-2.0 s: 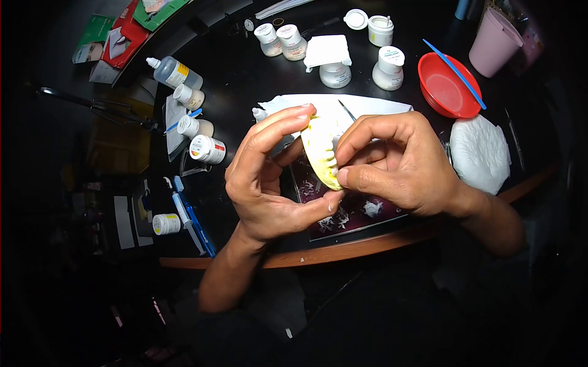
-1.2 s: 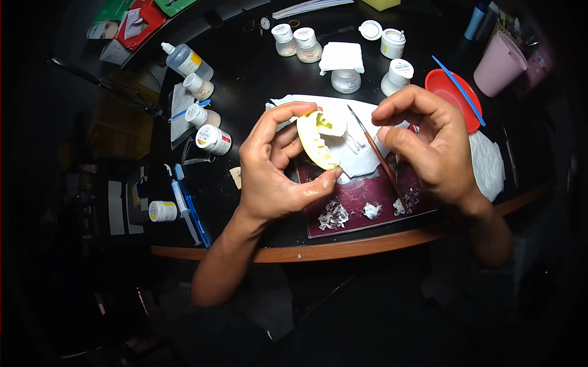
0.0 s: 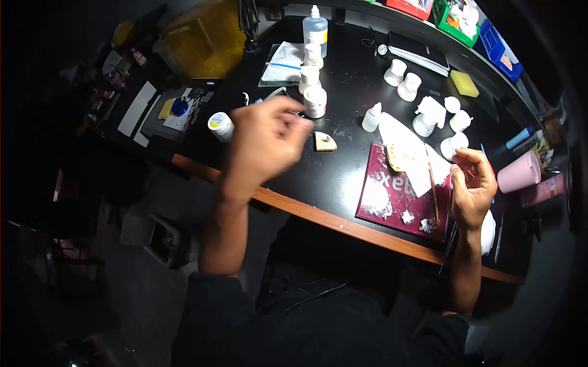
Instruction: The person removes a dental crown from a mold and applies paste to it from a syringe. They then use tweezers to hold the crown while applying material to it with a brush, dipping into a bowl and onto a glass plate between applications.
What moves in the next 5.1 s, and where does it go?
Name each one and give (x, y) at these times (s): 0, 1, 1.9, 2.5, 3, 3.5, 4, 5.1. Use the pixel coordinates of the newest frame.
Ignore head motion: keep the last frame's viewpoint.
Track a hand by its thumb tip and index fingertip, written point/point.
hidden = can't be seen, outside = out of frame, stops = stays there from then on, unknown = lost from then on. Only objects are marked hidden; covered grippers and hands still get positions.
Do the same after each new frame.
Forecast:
yellow dental arch model: (395, 157) (395, 157) (395, 157) (395, 157) (395, 157) (395, 157) (395, 157) (407, 146)
firing paste syringe: hidden (340, 196) (365, 210) (363, 205) (364, 204) (363, 201) (327, 187) (335, 192)
beige honeycomb firing tray piece: (324, 141) (324, 141) (335, 187) (338, 190) (339, 189) (324, 175) (302, 148) (301, 147)
left hand: (307, 125)/(301, 110) (336, 239)/(312, 242) (330, 195)/(330, 181) (330, 195)/(331, 183) (331, 195)/(333, 186) (318, 178)/(318, 163) (297, 162)/(306, 140) (407, 171)/(406, 125)
right hand: (455, 168)/(458, 153) (339, 218)/(339, 211) (377, 225)/(381, 218) (381, 219)/(381, 214) (381, 219)/(381, 212) (375, 217)/(380, 210) (337, 198)/(340, 186) (417, 163)/(420, 159)

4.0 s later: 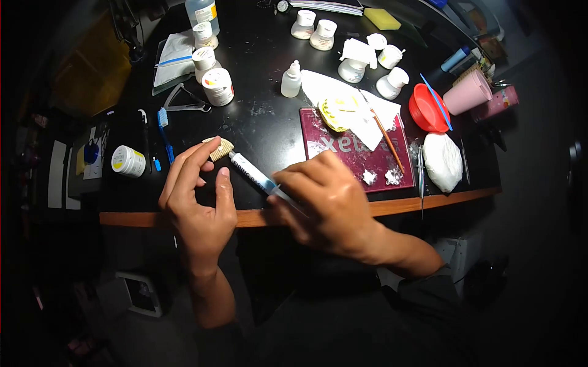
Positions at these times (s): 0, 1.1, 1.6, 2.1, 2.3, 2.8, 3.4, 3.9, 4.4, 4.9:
yellow dental arch model: (333, 115) (343, 100) (350, 92) (352, 88) (358, 93) (360, 100) stops
left hand: (220, 169)/(220, 139) (353, 129)/(336, 76) (357, 114)/(346, 58) (370, 114)/(354, 54) (370, 124)/(369, 60) (372, 130)/(377, 72) (368, 128)/(373, 72) (367, 128)/(372, 72) (367, 127)/(372, 71) (372, 126)/(377, 73)
right hand: (283, 192)/(282, 178) (363, 116)/(364, 110) (375, 111)/(371, 101) (379, 112)/(383, 94) (386, 114)/(391, 95) (382, 121)/(383, 107) (383, 121)/(383, 109) (384, 122)/(384, 108) (384, 121)/(385, 107) (380, 121)/(379, 107)

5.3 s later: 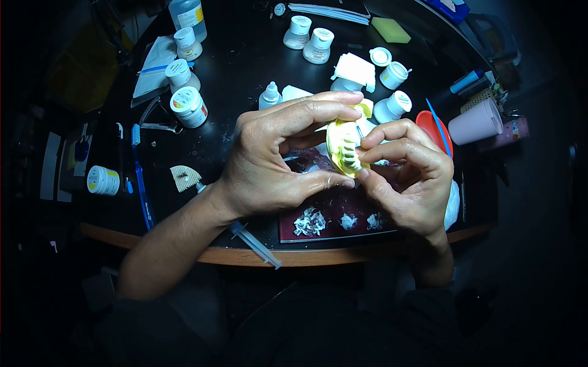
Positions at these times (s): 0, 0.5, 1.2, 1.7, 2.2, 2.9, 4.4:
right hand: (361, 171)/(362, 154) (360, 171)/(362, 156) (361, 172)/(361, 159) (362, 173)/(361, 159) (361, 174)/(362, 158) (360, 174)/(362, 159) (390, 165)/(386, 159)

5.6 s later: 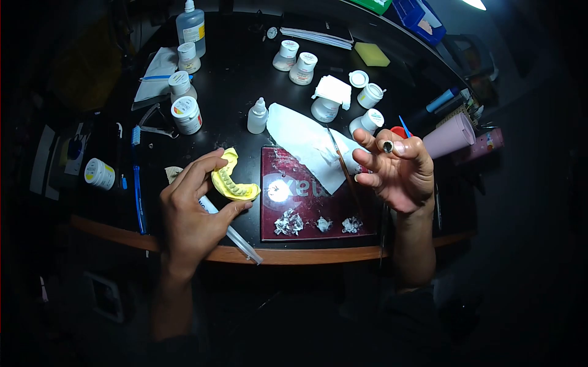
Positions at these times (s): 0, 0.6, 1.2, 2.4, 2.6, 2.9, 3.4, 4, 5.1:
yellow dental arch model: (228, 181) (229, 182) hidden (239, 187) stops
small dental crown: (388, 147) (394, 150) (393, 158) (443, 133) (439, 131) (446, 134) (450, 136) (445, 139) (424, 145)
metal tweezers: (384, 229) (384, 229) (384, 229) (384, 229) (385, 226) (386, 222) (388, 213) (345, 162) (364, 141)
left hand: (247, 200)/(229, 160) (245, 203)/(228, 155) (320, 186)/(325, 172) (351, 193)/(345, 186) (391, 240)/(373, 232) (388, 247)/(381, 240) (381, 233)/(371, 229) (335, 171)/(343, 171) (383, 145)/(343, 162)
right hand: (399, 146)/(390, 146) (405, 148)/(393, 152) (402, 157)/(391, 158) (451, 133)/(445, 131) (449, 131)/(431, 115) (456, 135)/(451, 135) (460, 136)/(457, 139) (453, 139)/(449, 139) (437, 146)/(424, 143)

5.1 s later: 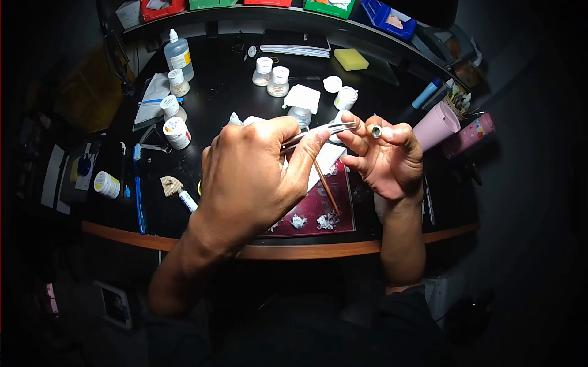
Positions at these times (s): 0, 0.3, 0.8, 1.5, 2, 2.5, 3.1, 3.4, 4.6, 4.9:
small dental crown: (376, 132) (366, 136) (361, 139) (353, 147) (354, 144) (351, 140) (354, 139) (351, 140) (353, 142) (349, 144)
metal tweezers: (308, 137) (313, 145) (316, 144) (323, 148) (331, 146) (331, 143) (336, 140) (339, 141) (329, 140) (328, 141)
left hand: (319, 136)/(289, 157) (314, 141)/(291, 166) (316, 142)/(291, 166) (306, 146)/(283, 170) (307, 139)/(271, 169) (316, 143)/(276, 154) (309, 131)/(267, 151) (322, 126)/(274, 151) (316, 135)/(268, 162) (312, 131)/(267, 160)
right hand: (392, 132)/(374, 130) (384, 134)/(364, 136) (374, 137)/(357, 137) (360, 149)/(351, 141) (361, 145)/(352, 138) (356, 140)/(348, 136) (360, 138)/(352, 134) (358, 140)/(350, 134) (361, 145)/(350, 131) (373, 145)/(349, 120)

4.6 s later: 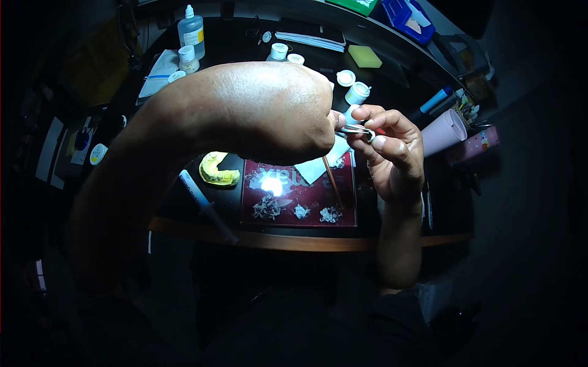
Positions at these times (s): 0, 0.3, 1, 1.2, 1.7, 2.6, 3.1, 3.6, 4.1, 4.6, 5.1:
small dental crown: (370, 135) (369, 136) (317, 82) (312, 83) (275, 101) (249, 113) (230, 122) (232, 178) (225, 177) (224, 177) (223, 182)
metal tweezers: (350, 129) (348, 130) (286, 95) (291, 94) (250, 131) (291, 110) (194, 191) (217, 232) (196, 223) stops
thin brush with brown handle: (330, 174) (330, 174) (330, 174) (313, 142) (300, 138) (428, 216) (366, 204) (274, 215) (255, 216) (263, 213) (243, 218)
left hand: (337, 123)/(283, 145) (333, 118)/(281, 142) (281, 99)/(284, 89) (276, 106)/(281, 111) (238, 102)/(262, 128) (262, 115)/(276, 108) (213, 192)/(210, 165) (234, 225)/(220, 203) (215, 214)/(207, 189) (213, 212)/(206, 188) (210, 231)/(208, 203)
right hand: (378, 139)/(368, 123) (389, 141)/(368, 113) (372, 166)/(369, 160) (342, 182)/(330, 176) (339, 181)/(335, 175) (439, 226)/(444, 226) (376, 228)/(384, 218) (270, 225)/(275, 216) (260, 235)/(265, 225) (267, 232)/(274, 225) (238, 225)/(246, 220)

